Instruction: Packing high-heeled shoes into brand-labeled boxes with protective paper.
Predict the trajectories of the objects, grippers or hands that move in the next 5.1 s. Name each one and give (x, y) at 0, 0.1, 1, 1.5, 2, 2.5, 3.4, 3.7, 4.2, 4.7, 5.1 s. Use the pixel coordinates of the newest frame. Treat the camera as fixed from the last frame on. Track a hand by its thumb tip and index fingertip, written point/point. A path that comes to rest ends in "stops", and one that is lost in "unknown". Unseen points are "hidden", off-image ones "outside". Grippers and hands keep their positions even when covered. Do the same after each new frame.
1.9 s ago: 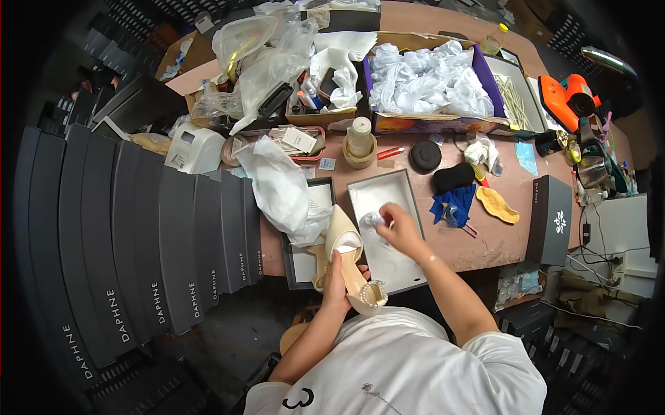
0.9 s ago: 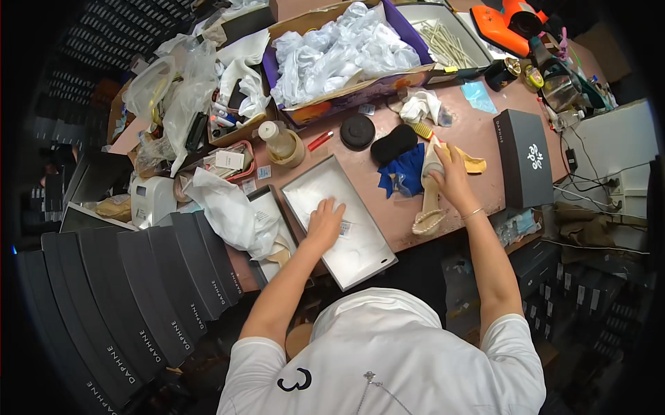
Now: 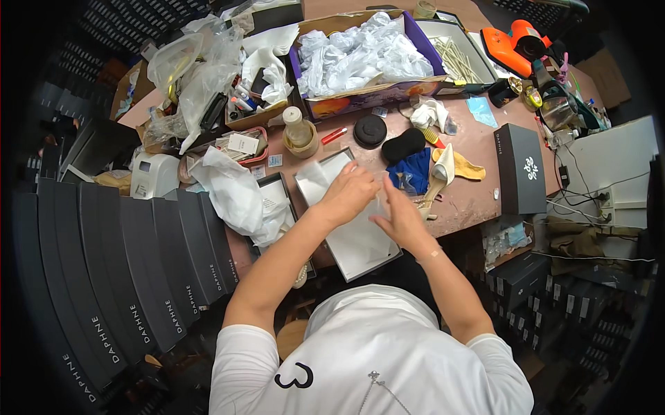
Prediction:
open grey shoe box: (348, 220) (348, 220) (348, 220) (348, 220) (413, 203) (348, 219) (338, 218) stops
white ribbed foam wrapping sheet: (350, 213) (360, 186) (357, 198) (331, 210) (407, 206) (351, 213) (358, 209) stops
left hand: (367, 192)/(371, 183) (353, 187)/(355, 171) (293, 247)/(291, 241) (349, 241)/(325, 219) (379, 234)/(371, 209) (318, 229)/(299, 215) (259, 185)/(258, 177) (277, 173)/(276, 169) (276, 176)/(276, 162) (273, 177)/(273, 163) (271, 176)/(270, 166)
right hand: (381, 214)/(389, 187) (377, 202)/(379, 189) (350, 248)/(344, 222) (357, 227)/(354, 200) (451, 208)/(450, 187) (365, 216)/(373, 183) (353, 224)/(349, 214) stops

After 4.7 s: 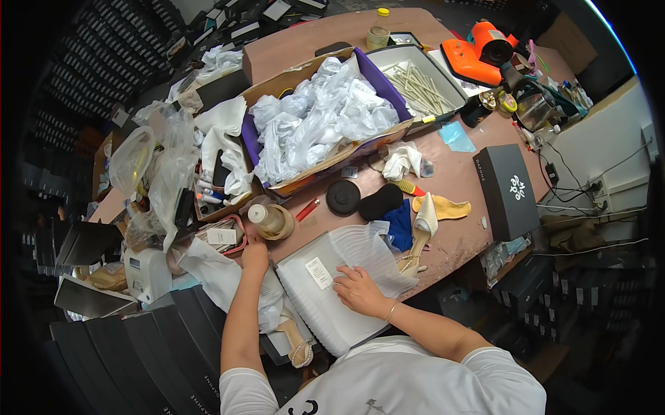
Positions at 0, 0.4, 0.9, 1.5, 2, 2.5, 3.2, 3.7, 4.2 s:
white fabric shoe dust bag: (266, 301) (266, 301) (266, 301) (266, 301) (266, 301) (266, 301) (266, 301) (266, 301) (203, 260)
white fabric shoe dust bag: (212, 268) (212, 268) (212, 268) (212, 268) (220, 281) (222, 281) (222, 277) (217, 273) (199, 245)
heap of crumpled white tissue paper: (320, 119) (320, 119) (320, 119) (320, 119) (319, 120) (311, 111) (310, 116) (303, 121) (303, 121)
left hand: (260, 251)/(257, 238) (258, 252)/(255, 241) (255, 257)/(255, 252) (266, 283)/(255, 269) (262, 308)/(246, 288) (233, 299)/(224, 294) (206, 291)/(204, 284) (228, 317)/(225, 315) (207, 289)/(209, 282)
right hand: (342, 296)/(337, 288) (342, 295)/(338, 289) (344, 296)/(338, 289) (364, 204)/(356, 195) (352, 134)/(356, 135) (294, 162)/(273, 154) (327, 125)/(316, 106) (334, 160)/(344, 156) (336, 146)/(339, 135)

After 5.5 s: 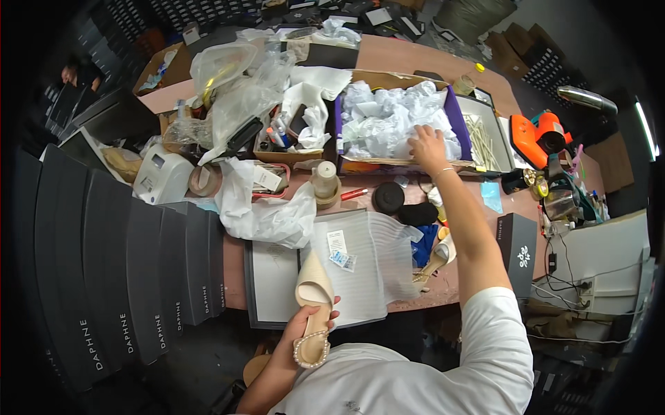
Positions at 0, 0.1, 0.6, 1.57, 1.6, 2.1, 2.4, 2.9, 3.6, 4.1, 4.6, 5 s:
cream high-heeled shoe with pearl strap: (315, 306) (320, 302) (345, 306) (339, 296) (340, 293) (343, 295) (345, 295) (343, 295) (346, 284) (366, 284) (362, 296) (336, 278)
crumpled white paper wad: hidden hidden hidden hidden hidden hidden hidden hidden hidden (366, 273) (349, 278) (333, 270)
white toe-shaping insert: hidden (418, 137) (345, 294) (335, 285) (337, 284) (341, 290) (343, 290) (341, 290) (338, 275) (352, 262) hidden hidden
left hand: (318, 309)/(335, 301) (321, 301)/(338, 292) (333, 278)/(354, 278) (323, 284)/(346, 282) (323, 283)/(345, 281) (332, 290)/(354, 296) (333, 290)/(355, 295) (330, 290)/(353, 296) (329, 277)/(358, 284) (344, 269)/(365, 260) (354, 276)/(375, 281) (331, 279)/(335, 282)
right hand: (412, 151)/(412, 144) (412, 150)/(412, 145) (346, 299)/(344, 288) (375, 184)/(368, 159) (376, 158)/(372, 137) (399, 127)/(397, 124) (376, 157)/(366, 144) (390, 124)/(389, 118) (394, 163)/(388, 155) (372, 282)/(369, 266) (353, 272)/(349, 243) (434, 274)/(439, 270)

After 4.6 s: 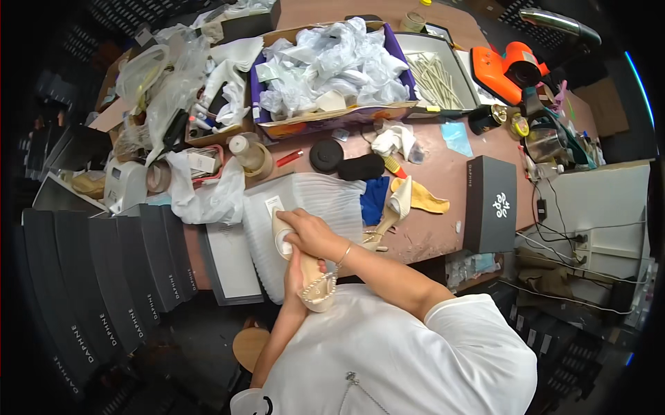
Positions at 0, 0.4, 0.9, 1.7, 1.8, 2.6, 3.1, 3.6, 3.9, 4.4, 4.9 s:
cream high-heeled shoe with pearl strap: (393, 211) (393, 211) (413, 225) (423, 242) (355, 247) (348, 265) (350, 260) (350, 227) (332, 242) stops
cream high-heeled shoe with pearl strap: (303, 264) (291, 244) (264, 254) (290, 273) (284, 276) (299, 274) (301, 272) (275, 262) (267, 253) (272, 262) (326, 222)
white fabric shoe dust bag: (216, 200) (216, 200) (216, 200) (216, 200) (216, 200) (216, 200) (216, 200) (216, 200) (216, 200) (216, 200) (122, 283)
left hand: (292, 244)/(317, 247) (283, 246)/(292, 249) (272, 259)/(282, 255) (294, 286)/(322, 302) (289, 301)/(315, 302) (303, 286)/(322, 307) (309, 281)/(329, 300) (271, 237)/(295, 235) (265, 245)/(280, 239) (286, 275)/(282, 255) (189, 266)/(178, 253)
right hand: (290, 239)/(283, 210) (395, 230)/(402, 224) (407, 230)/(396, 235) (424, 243)/(405, 281) (353, 252)/(345, 271) (344, 272)/(339, 294) (339, 267)/(337, 285) (360, 230)/(362, 210) (312, 297)/(286, 272) (317, 312)/(290, 266) (349, 297)/(330, 233)

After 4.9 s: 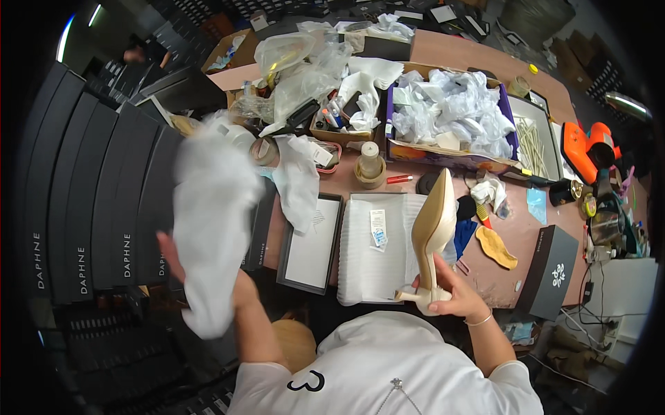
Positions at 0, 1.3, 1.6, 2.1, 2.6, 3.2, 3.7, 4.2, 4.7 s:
cream high-heeled shoe with pearl strap: (430, 239) (354, 271) (380, 272) (393, 285) (421, 258) (418, 277) (414, 275) (409, 274) (508, 257)
white fabric shoe dust bag: (215, 223) (337, 229) (352, 231) (364, 239) (423, 245) (423, 268) (424, 271) (410, 277) (509, 259)
left hand: (288, 237)/(283, 221) (322, 264)/(323, 258) (307, 243)/(309, 238) (367, 277)/(369, 264) (418, 319)/(430, 311) (393, 271)/(393, 264) (383, 274)/(384, 268) (424, 304)/(420, 288) (307, 185)/(294, 167)
right hand: (428, 309)/(429, 250) (380, 278)/(346, 268) (409, 274)/(381, 273) (424, 301)/(383, 283) (401, 280)/(402, 257) (452, 273)/(451, 261) (469, 252)/(468, 252) (416, 297)/(421, 273) (513, 255)/(515, 251)

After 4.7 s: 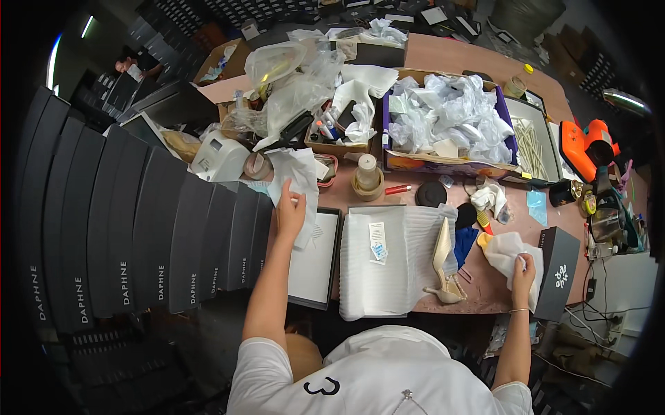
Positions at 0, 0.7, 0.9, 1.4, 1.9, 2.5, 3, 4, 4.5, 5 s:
cream high-heeled shoe with pearl strap: (444, 261) (443, 257) (440, 259) (494, 286) (413, 340) (403, 302) (390, 317) (358, 308) (356, 328) (369, 311)
white fabric shoe dust bag: (295, 187) (304, 193) (320, 199) (341, 223) (354, 229) (359, 254) (363, 265) (372, 286) (348, 322) (366, 309)
left hand: (305, 198)/(290, 180) (305, 161)/(304, 162) (318, 220)/(313, 227) (350, 273)/(366, 249) (354, 259)/(354, 256) (370, 300)/(365, 295) (342, 269)/(342, 259) (331, 288)/(332, 272) (293, 324)/(301, 301) (329, 294)/(356, 297)
right hand: (516, 260)/(519, 256) (436, 301)/(446, 289) (435, 303)/(446, 286) (468, 321)/(464, 287) (440, 355)/(406, 317) (407, 294)/(392, 280) (434, 311)/(400, 306) (385, 332)/(385, 311) (363, 325)/(359, 317) (369, 371)/(369, 363)

